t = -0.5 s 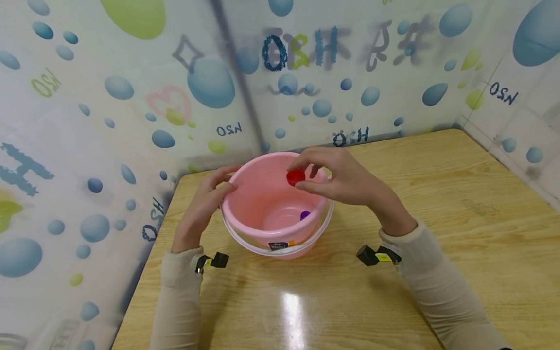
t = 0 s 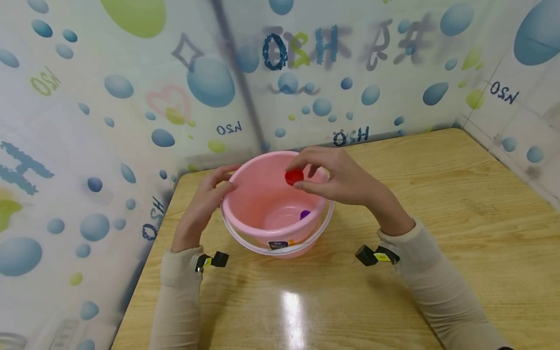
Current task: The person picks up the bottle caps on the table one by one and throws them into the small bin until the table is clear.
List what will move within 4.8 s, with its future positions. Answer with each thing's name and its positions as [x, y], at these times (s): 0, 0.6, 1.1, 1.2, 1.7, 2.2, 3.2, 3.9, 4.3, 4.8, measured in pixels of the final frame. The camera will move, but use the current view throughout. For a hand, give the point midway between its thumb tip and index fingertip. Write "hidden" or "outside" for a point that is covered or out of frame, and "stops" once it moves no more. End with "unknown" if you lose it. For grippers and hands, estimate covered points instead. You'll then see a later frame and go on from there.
right hand: [288, 181] [285, 182] [284, 183] [284, 183] [284, 183] [285, 182] [299, 167] [324, 147] [339, 145] [347, 159]

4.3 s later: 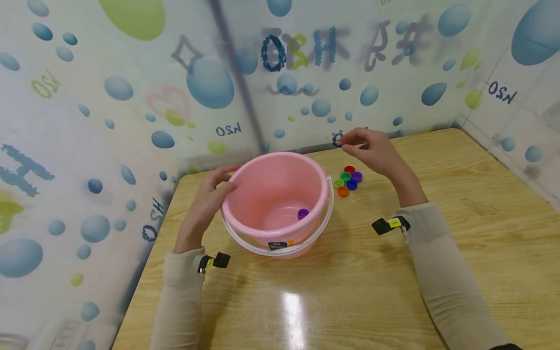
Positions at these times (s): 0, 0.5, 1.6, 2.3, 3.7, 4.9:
purple bottle cap: [357, 177] [357, 177] [357, 176] [356, 174] [339, 145] [303, 163]
right hand: [338, 146] [346, 159] [352, 175] [350, 174] [336, 143] [310, 163]

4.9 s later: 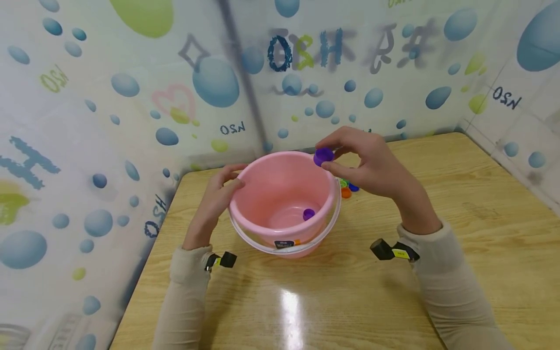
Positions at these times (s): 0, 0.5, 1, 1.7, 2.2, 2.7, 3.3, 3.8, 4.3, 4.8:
purple bottle cap: [324, 157] [306, 171] [302, 180] [297, 172] stops
right hand: [316, 162] [299, 174] [295, 184] [289, 176] [286, 173] [290, 170] [286, 174] [288, 172] stops

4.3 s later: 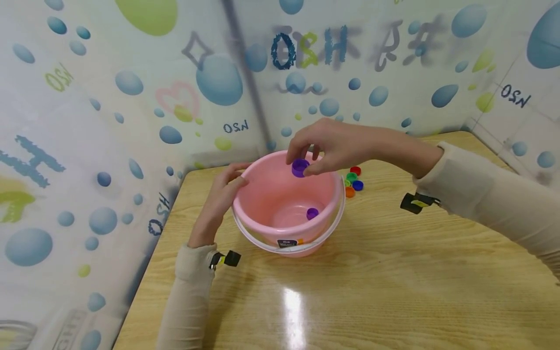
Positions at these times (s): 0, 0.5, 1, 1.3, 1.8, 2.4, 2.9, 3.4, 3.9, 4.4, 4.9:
purple bottle cap: [300, 168] [300, 167] [301, 220] stops
right hand: [292, 170] [292, 169] [294, 170] [297, 169] [308, 164] [334, 152] [344, 157] [352, 166] [352, 175] [350, 183] [350, 186]

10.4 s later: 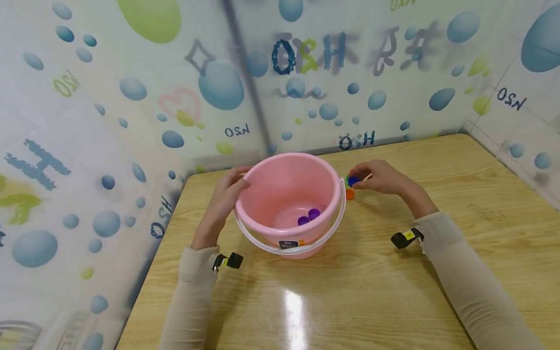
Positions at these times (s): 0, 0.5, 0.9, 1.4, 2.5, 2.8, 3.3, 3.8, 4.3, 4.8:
blue bottle cap: [353, 181] [353, 180] [352, 179] [352, 179] [353, 177] [353, 175] [353, 173] [354, 170] stops
right hand: [346, 182] [346, 181] [346, 179] [345, 180] [346, 178] [346, 176] [346, 175] [348, 172] stops

